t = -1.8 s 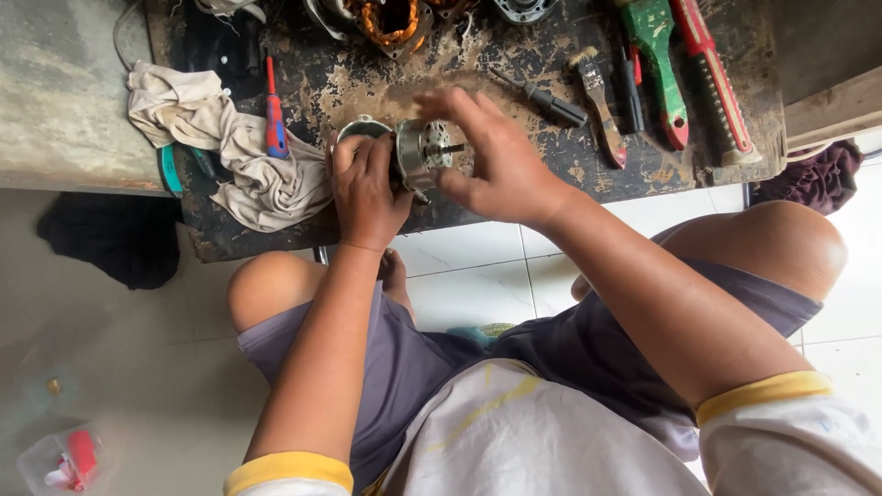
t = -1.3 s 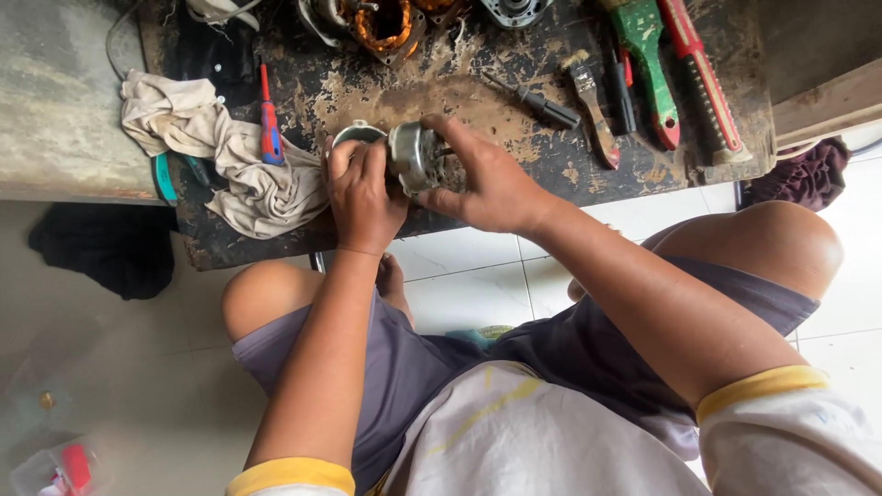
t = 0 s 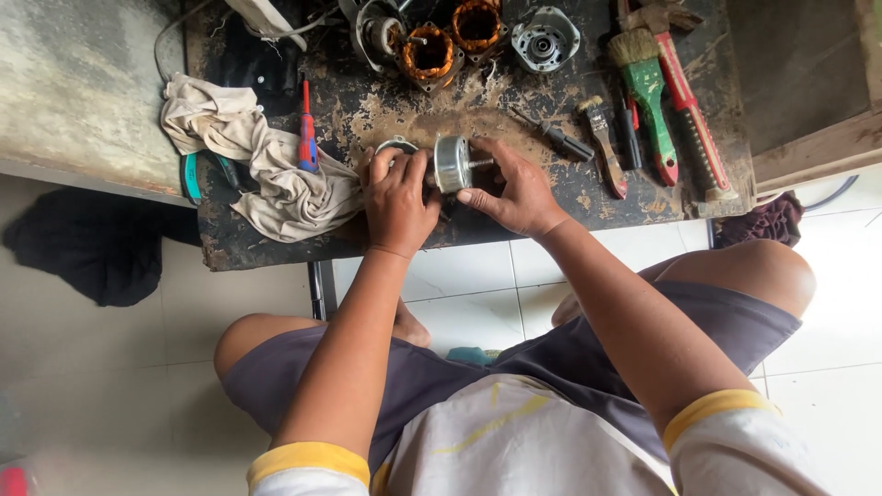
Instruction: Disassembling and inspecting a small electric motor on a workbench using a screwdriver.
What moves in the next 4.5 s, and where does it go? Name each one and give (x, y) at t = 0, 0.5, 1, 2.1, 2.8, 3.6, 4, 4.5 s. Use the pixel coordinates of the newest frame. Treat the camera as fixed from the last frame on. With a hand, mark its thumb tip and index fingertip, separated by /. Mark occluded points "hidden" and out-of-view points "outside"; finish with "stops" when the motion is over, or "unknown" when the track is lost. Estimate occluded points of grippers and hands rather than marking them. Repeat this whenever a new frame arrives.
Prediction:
right hand: (455, 195)/(473, 138) (452, 197)/(472, 139) (458, 209)/(478, 143) (460, 217)/(478, 158) stops

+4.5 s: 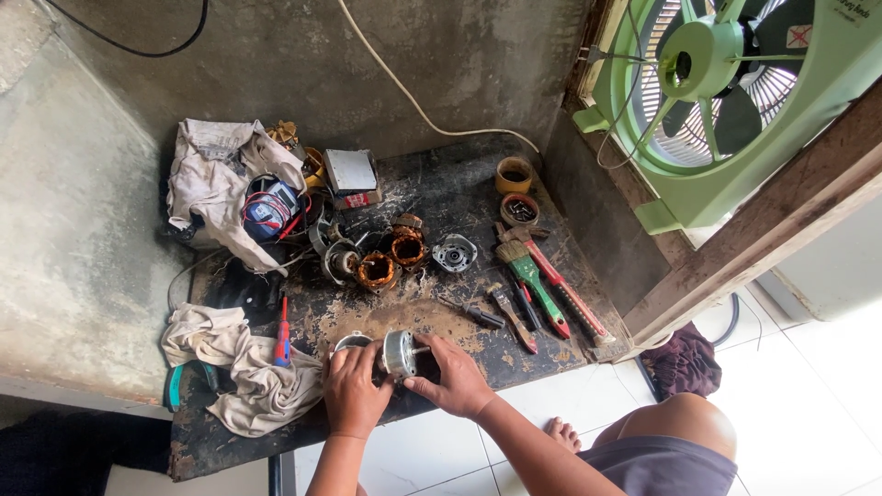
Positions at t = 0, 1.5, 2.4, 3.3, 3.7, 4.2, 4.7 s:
silver motor end cap with rotor and shaft: (398, 353) (399, 354) (398, 354) (399, 352) (396, 346) (396, 330) (388, 321)
silver cup-shaped motor housing: (353, 347) (353, 347) (353, 347) (356, 357) (368, 358) (366, 350) (364, 345)
left hand: (391, 374)/(381, 345) (390, 374)/(379, 344) (392, 373)/(382, 345) (392, 375)/(325, 344) (383, 383)/(350, 329) (384, 368)/(346, 321) (381, 357)/(348, 315)
right hand: (403, 382)/(416, 339) (402, 381)/(416, 338) (402, 382)/(415, 338) (401, 384)/(413, 328) (399, 374)/(410, 324) (398, 348)/(412, 312) (391, 328)/(401, 308)

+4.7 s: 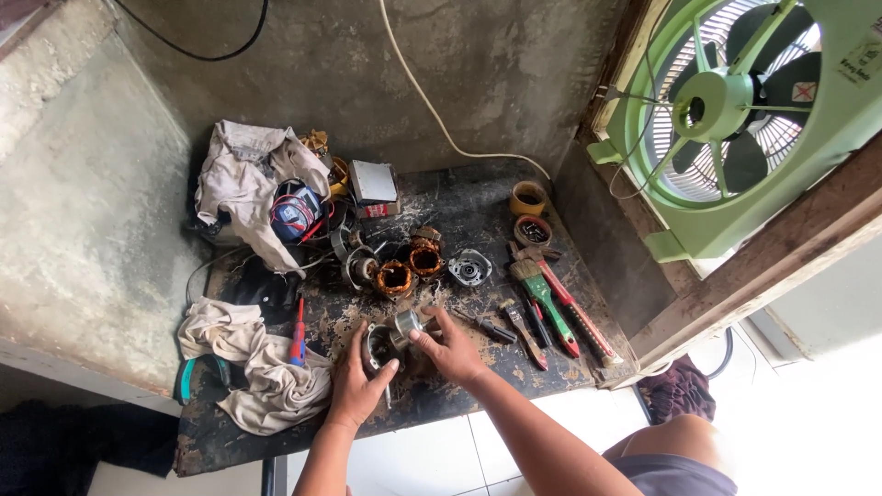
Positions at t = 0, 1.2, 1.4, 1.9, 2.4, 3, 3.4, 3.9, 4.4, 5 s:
silver motor end cap with rotor and shaft: (407, 327) (410, 322) (411, 316) (422, 307) stops
left hand: (395, 362)/(364, 319) (407, 356)/(393, 337) (404, 346)/(395, 330) (416, 339)/(413, 313) (418, 336)/(408, 313) (417, 334)/(410, 317) (419, 335)/(411, 317) (420, 337)/(409, 323) stops
right hand: (411, 333)/(418, 315) (413, 330)/(419, 312) (413, 322)/(418, 306) (436, 314)/(413, 283) (432, 311)/(412, 279) (430, 283)/(419, 273) (430, 297)/(418, 283) (422, 310)/(412, 277) (423, 314)/(414, 283) (415, 304)/(413, 285)

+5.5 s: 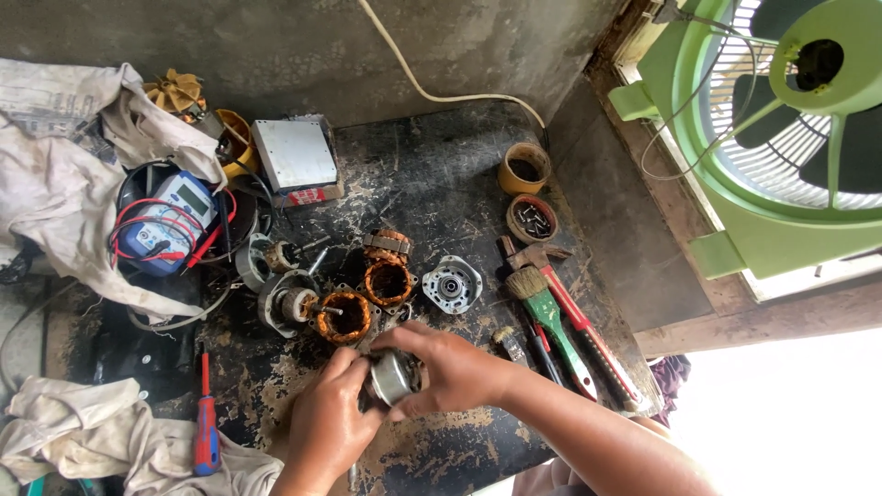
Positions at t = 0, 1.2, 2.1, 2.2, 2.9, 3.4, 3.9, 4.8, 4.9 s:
silver motor end cap with rotor and shaft: (391, 378) (387, 375) (394, 374) (393, 365) (397, 374) (401, 373) (405, 373) (412, 367) (407, 376)
right hand: (397, 420)/(372, 355) (390, 417)/(369, 347) (393, 408)/(381, 354) (388, 395)/(389, 355) (397, 409)/(376, 355) (404, 408)/(385, 354) (418, 414)/(387, 354) (425, 397)/(412, 346) (423, 412)/(395, 358)

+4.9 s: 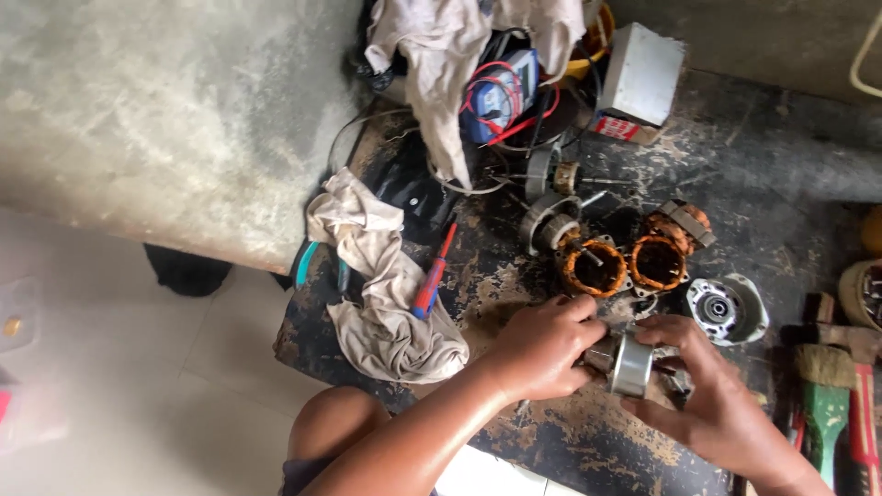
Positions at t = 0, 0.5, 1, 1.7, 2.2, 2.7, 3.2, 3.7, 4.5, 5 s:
silver motor end cap with rotor and shaft: (631, 365) (628, 357) (629, 364) (632, 366) (628, 362) (606, 359) (609, 376) (591, 404) (573, 421) (573, 418)
left hand: (577, 367)/(588, 345) (578, 372)/(595, 335) (577, 362)/(596, 332) (572, 367)/(593, 335) (575, 363)/(596, 336) (566, 370)/(575, 344) (563, 385)/(588, 359) (560, 412)/(578, 369) (514, 436)/(568, 410) (523, 455)/(575, 417)
right hand: (627, 408)/(633, 342) (630, 390)/(631, 342) (633, 399)/(644, 353) (642, 407)/(649, 337) (636, 398)/(643, 337) (608, 399)/(625, 338) (600, 414)/(618, 352) (577, 434)/(602, 374) (560, 425)/(604, 368) (560, 428)/(601, 377)

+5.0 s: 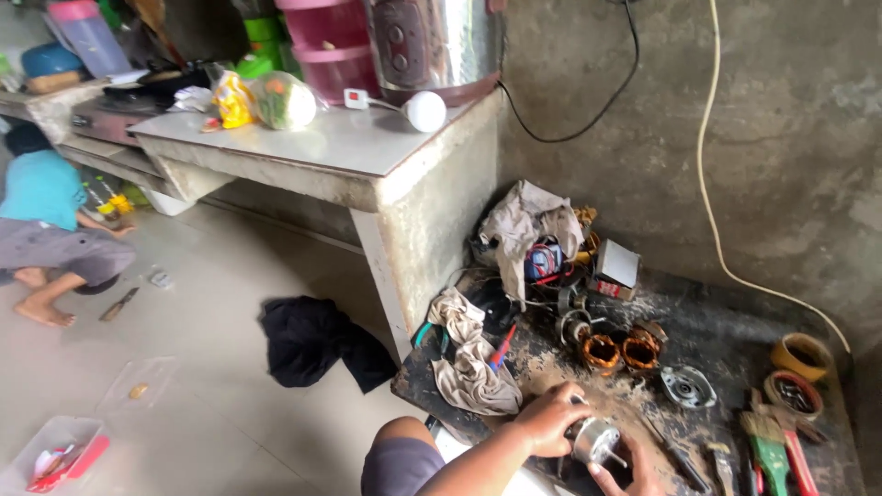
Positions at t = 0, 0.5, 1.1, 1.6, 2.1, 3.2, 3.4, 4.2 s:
silver motor end cap with rotor and shaft: (595, 441) (601, 433) (588, 438) (579, 442) (584, 436) (566, 452) (564, 449) (561, 444)
left hand: (562, 446)/(594, 419) (562, 439)/(582, 380) (571, 453)/(564, 380) (563, 451)/(554, 376) (561, 442)/(557, 378) (555, 442)/(548, 381) stops
right hand: (589, 466)/(615, 431) (587, 455)/(626, 428) (568, 462)/(604, 411) (555, 461)/(591, 423) (562, 450)/(598, 420) (547, 467)/(577, 430) (538, 461)/(578, 431) (541, 457)/(573, 423)

